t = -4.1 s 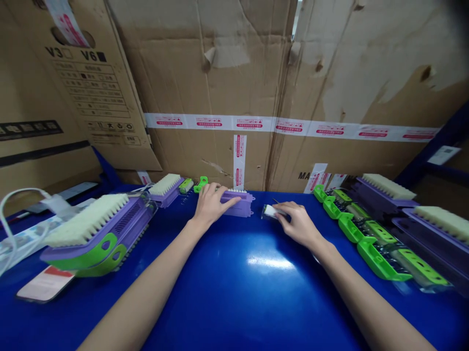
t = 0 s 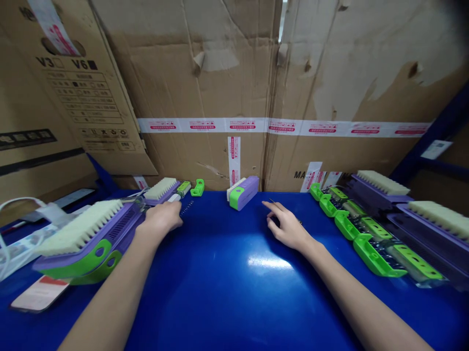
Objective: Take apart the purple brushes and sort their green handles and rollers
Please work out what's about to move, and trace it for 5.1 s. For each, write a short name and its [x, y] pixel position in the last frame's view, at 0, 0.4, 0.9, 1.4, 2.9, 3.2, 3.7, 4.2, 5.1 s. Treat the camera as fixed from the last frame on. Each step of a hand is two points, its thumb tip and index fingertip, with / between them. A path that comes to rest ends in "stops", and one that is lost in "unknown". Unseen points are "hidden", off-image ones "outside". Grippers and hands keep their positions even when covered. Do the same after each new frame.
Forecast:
purple brush body with white bristles: [245, 192] [245, 192] [245, 192] [245, 192] [245, 192] [245, 192] [247, 195] [255, 211] [253, 213]
green U-shaped handle: [235, 198] [235, 198] [235, 198] [235, 198] [235, 198] [235, 198] [233, 197] [235, 213] hidden
left hand: [178, 221]/[178, 212] [176, 210]/[177, 206] [180, 208]/[177, 204] [174, 217]/[173, 207] [190, 203]/[183, 196] [233, 201]/[221, 189] [236, 204]/[233, 192] [232, 217]/[238, 207] [241, 226]/[241, 194]
right hand: [270, 218]/[261, 202] [270, 219]/[261, 203] [270, 219]/[260, 203] [270, 219]/[260, 203] [270, 219]/[261, 203] [270, 219]/[260, 203] [269, 214]/[264, 196] [265, 213]/[273, 191] [265, 228]/[267, 191]

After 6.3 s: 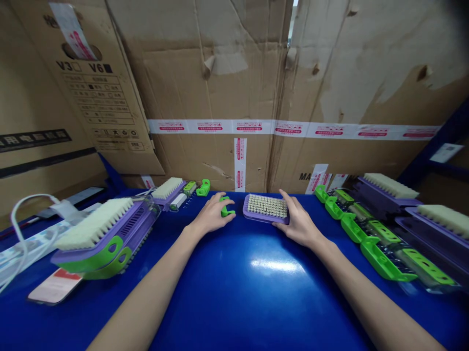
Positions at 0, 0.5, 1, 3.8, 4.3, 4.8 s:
left hand: [234, 215]/[234, 203] [242, 221]/[242, 211] [242, 204]/[239, 207] unknown

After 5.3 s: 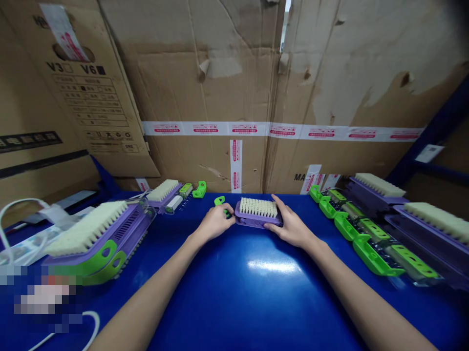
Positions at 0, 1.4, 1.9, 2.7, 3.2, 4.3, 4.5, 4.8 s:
purple brush body with white bristles: [259, 213] [261, 208] [259, 209] [259, 195] stops
green slotted roller holder: hidden [239, 199] [247, 203] [264, 204] [265, 214] [267, 213] [265, 215] [261, 218]
metal coil spring: hidden [220, 197] [229, 201] [234, 206] [246, 213] [216, 209] stops
left hand: [236, 218]/[235, 217] [204, 195]/[202, 192] [211, 197]/[212, 196] [223, 203]/[223, 204] [237, 209]/[234, 207] [235, 210]/[230, 212] [239, 216]/[231, 210] [256, 232]/[251, 214]
right hand: [267, 224]/[272, 195] [269, 216]/[275, 191] [260, 220]/[262, 196] [260, 215]/[261, 201] [261, 216]/[262, 201] [264, 211]/[267, 199] [262, 211]/[265, 200] [258, 216]/[263, 201]

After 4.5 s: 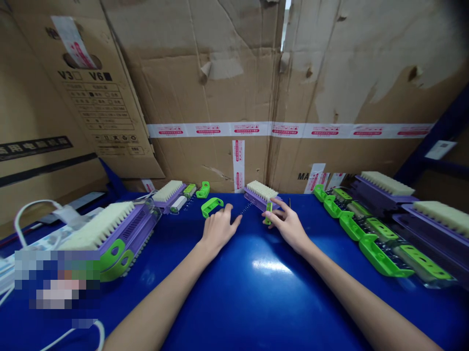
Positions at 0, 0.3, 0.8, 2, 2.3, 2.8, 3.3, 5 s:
green slotted roller holder: [268, 214] [264, 218] [262, 221] [180, 198] [181, 198] [183, 195] hidden [180, 201]
left hand: [242, 216]/[234, 210] [259, 231]/[254, 214] [263, 238]/[257, 228] [181, 203]/[174, 205] [180, 202]/[173, 203] [184, 196]/[178, 194] [188, 202]/[187, 191] [204, 218]/[194, 218]
right hand: [265, 211]/[268, 199] [261, 216]/[266, 201] [260, 219]/[262, 206] stops

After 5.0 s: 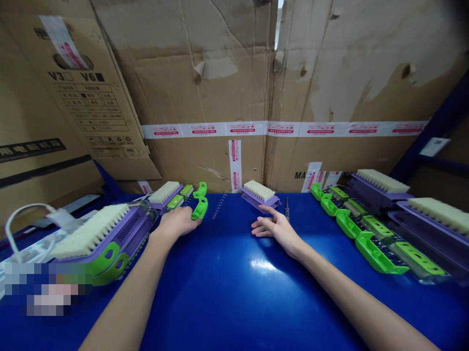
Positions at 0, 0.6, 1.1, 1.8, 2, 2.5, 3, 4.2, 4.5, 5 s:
metal coil spring: [219, 207] [219, 207] [219, 207] [219, 205] [211, 210] [190, 220] [168, 231] stops
left hand: [201, 219]/[190, 219] [194, 212]/[183, 211] [197, 208]/[186, 202] [211, 220]/[207, 219] [203, 225]/[198, 225] [170, 200]/[163, 206] [152, 245]/[145, 253] unknown

